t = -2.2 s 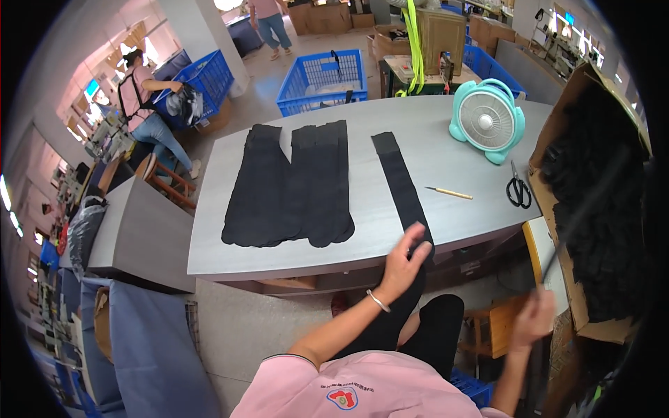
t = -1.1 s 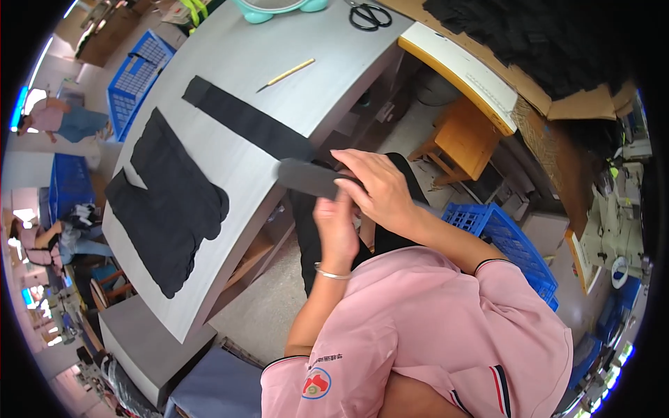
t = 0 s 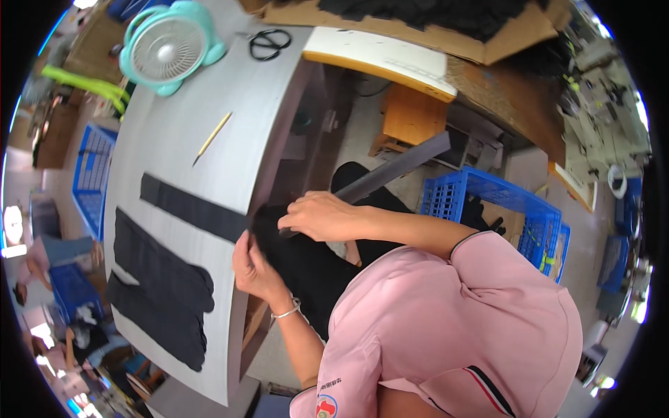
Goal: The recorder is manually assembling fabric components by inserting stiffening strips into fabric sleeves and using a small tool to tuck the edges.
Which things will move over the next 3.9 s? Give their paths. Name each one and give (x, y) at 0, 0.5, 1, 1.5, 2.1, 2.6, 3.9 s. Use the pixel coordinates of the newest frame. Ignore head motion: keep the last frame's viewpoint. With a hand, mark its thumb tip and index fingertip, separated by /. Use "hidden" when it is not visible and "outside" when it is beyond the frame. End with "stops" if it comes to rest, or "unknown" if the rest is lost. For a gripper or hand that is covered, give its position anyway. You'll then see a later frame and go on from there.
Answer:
grey foam stiffening strip: (368, 183) (331, 194) (334, 222) (328, 222) (323, 216) (320, 211) (340, 220)
left hand: (250, 242)/(247, 234) (253, 244)/(249, 234) (247, 248)/(247, 233) (259, 249)/(252, 237) (254, 248)/(254, 242) (258, 248)/(264, 243) (268, 244)/(268, 247)
right hand: (295, 228)/(288, 226) (280, 232)/(268, 224) (263, 236)/(254, 215) (263, 240)/(256, 221) (266, 239)/(263, 228) (270, 248)/(266, 229) (281, 243)/(289, 237)

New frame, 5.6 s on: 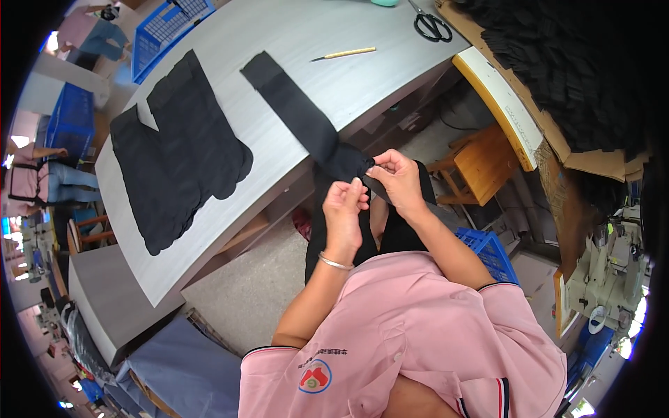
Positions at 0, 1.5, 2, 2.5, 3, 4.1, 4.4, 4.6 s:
grey foam stiffening strip: (423, 212) (423, 210) (407, 211) (386, 193) (398, 197) (396, 189) (413, 208) (412, 207)
black fabric sleeve: (303, 117) (298, 120) (298, 114) (301, 117) (311, 107) (311, 101) (310, 122) (311, 117)
left hand: (355, 179)/(356, 186) (352, 163)/(370, 163) (355, 162)/(368, 161) (358, 156)/(372, 156) (371, 157)/(382, 159) (363, 147)/(375, 146) (359, 148)/(369, 146) (360, 148)/(368, 148)
right hand: (367, 173)/(370, 168) (367, 173)/(369, 162) (361, 161)/(370, 162) (381, 195)/(384, 167) (377, 178)/(371, 159) (371, 165)/(366, 150) (392, 195)/(378, 174) (374, 181)/(372, 175)

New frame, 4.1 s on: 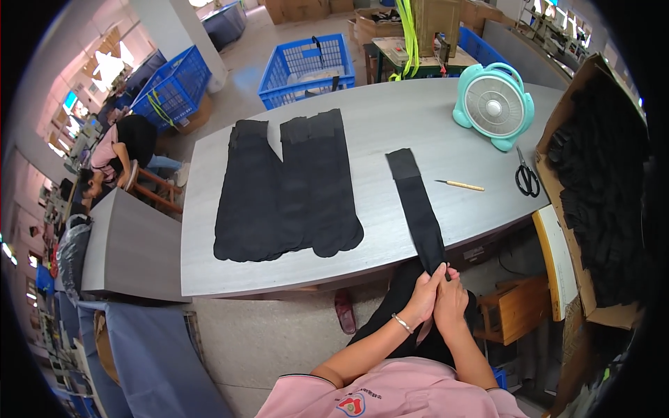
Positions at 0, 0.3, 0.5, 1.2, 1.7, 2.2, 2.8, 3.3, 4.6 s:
grey foam stiffening strip: (452, 308) (460, 328) (458, 327) (457, 313) (455, 313) (454, 306) (450, 312) (443, 298) (446, 300)
black fabric sleeve: (419, 211) (413, 228) (414, 225) (414, 224) (416, 224) (416, 227) (408, 235) (406, 236) (406, 245)
left hand: (445, 267)/(452, 269) (442, 266)/(448, 267) (443, 266)/(447, 268) (439, 262)/(447, 267) (435, 260)/(443, 266) (437, 261)/(444, 269) (432, 261)/(438, 264) (432, 264)/(439, 270) (420, 258)/(434, 256)
right hand: (441, 282)/(442, 269) (447, 312)/(445, 292) (438, 296)/(438, 291) (439, 291)/(436, 273) (431, 288)/(432, 287) (432, 287)/(432, 273) (429, 291)/(429, 279) (437, 301)/(436, 280) (431, 299)/(434, 292)

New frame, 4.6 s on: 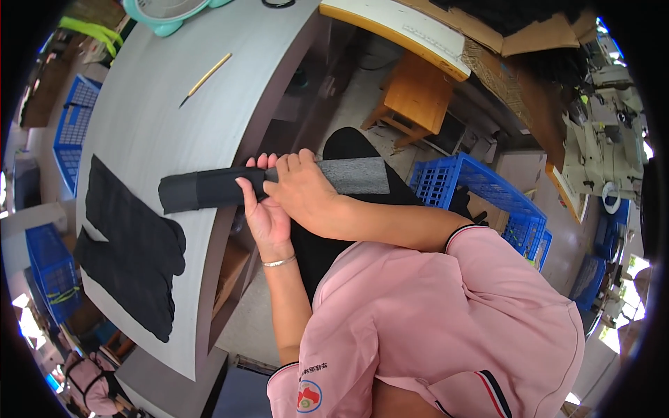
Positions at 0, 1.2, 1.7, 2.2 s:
grey foam stiffening strip: (308, 179) (294, 188) (296, 191) (291, 193)
left hand: (239, 180)/(252, 159) (201, 178)/(214, 168) (191, 177)/(204, 168) (180, 182)/(194, 171)
right hand: (293, 194)/(288, 186) (309, 199)/(267, 185) (344, 203)/(300, 193) (341, 205)/(300, 193)

